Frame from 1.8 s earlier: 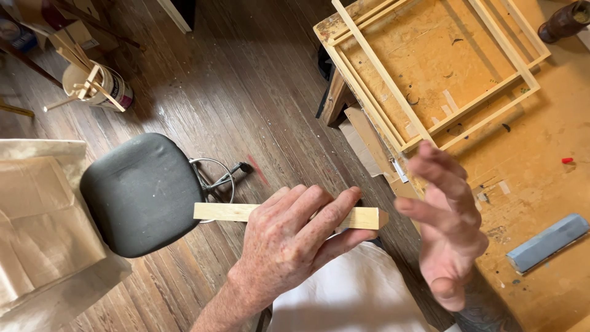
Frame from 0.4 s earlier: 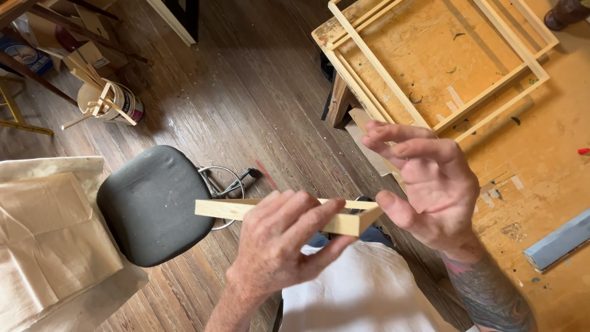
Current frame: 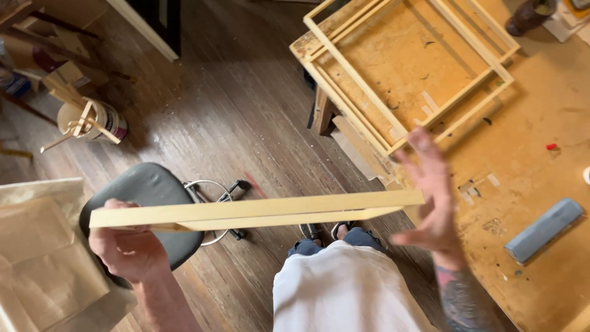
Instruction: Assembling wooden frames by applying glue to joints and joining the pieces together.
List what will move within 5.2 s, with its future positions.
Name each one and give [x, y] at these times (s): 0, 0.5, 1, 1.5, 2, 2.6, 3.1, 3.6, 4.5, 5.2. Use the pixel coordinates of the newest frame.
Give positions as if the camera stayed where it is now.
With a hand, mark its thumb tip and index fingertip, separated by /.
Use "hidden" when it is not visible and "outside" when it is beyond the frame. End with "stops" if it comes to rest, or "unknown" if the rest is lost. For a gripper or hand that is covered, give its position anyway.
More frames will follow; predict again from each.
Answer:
light wooden rectangular frame: [258, 212] [278, 212] [231, 239] [233, 235] [235, 232] [231, 233] [235, 237] [240, 241] [268, 239] [272, 240]
left hand: [105, 229]/[132, 226] [160, 234]/[129, 212] [365, 239]/[337, 201] [372, 239]/[338, 199] [369, 235]/[338, 195] [370, 235]/[339, 196] [372, 240]/[340, 200] [379, 253]/[348, 210] [380, 274]/[354, 225] [365, 245]/[347, 197]
right hand: [396, 235]/[431, 145] [370, 196]/[390, 142] [412, 271]/[425, 156] [428, 313]/[434, 203] outside/[448, 208] [529, 265]/[406, 203] [449, 329]/[383, 218] outside/[388, 234] outside/[417, 251] [490, 317]/[445, 236]

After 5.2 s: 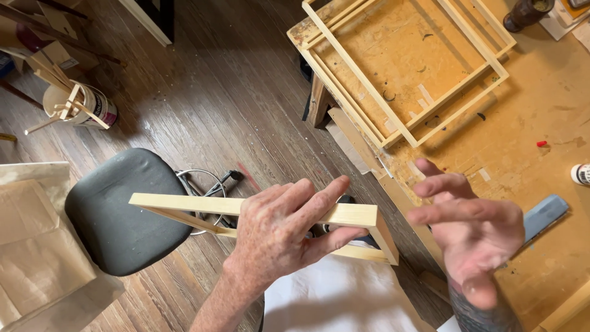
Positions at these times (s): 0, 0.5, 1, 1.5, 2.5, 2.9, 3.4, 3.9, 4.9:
light wooden rectangular frame: [265, 225] [300, 203] [274, 199] [281, 216] [252, 240] [253, 241] [257, 230] [262, 232] [291, 225]
left hand: [362, 232]/[344, 183] [276, 202]/[276, 174] [191, 193]/[222, 184] [315, 240]/[293, 185] [340, 248]/[327, 198] [340, 246]/[331, 199] [341, 239]/[336, 197] [347, 241]/[341, 201] [332, 250]/[330, 202]
right hand: [486, 305]/[443, 224] [447, 260]/[491, 176] [362, 232]/[422, 185] [347, 244]/[394, 206] [408, 297]/[421, 228] [461, 271]/[373, 214] [399, 314]/[358, 227] [405, 305]/[364, 225] [385, 313]/[346, 236]

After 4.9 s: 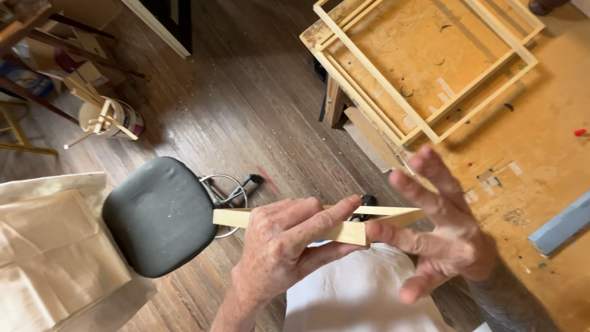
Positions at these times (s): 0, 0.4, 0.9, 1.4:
light wooden rectangular frame: [315, 223] [333, 231] [324, 233] [282, 233]
left hand: [357, 247]/[354, 199] [346, 252]/[342, 199] [347, 254]/[342, 204] [360, 238]/[348, 198]
right hand: [414, 310]/[370, 233] [421, 330]/[372, 237] outside/[356, 242] [377, 285]/[369, 221]

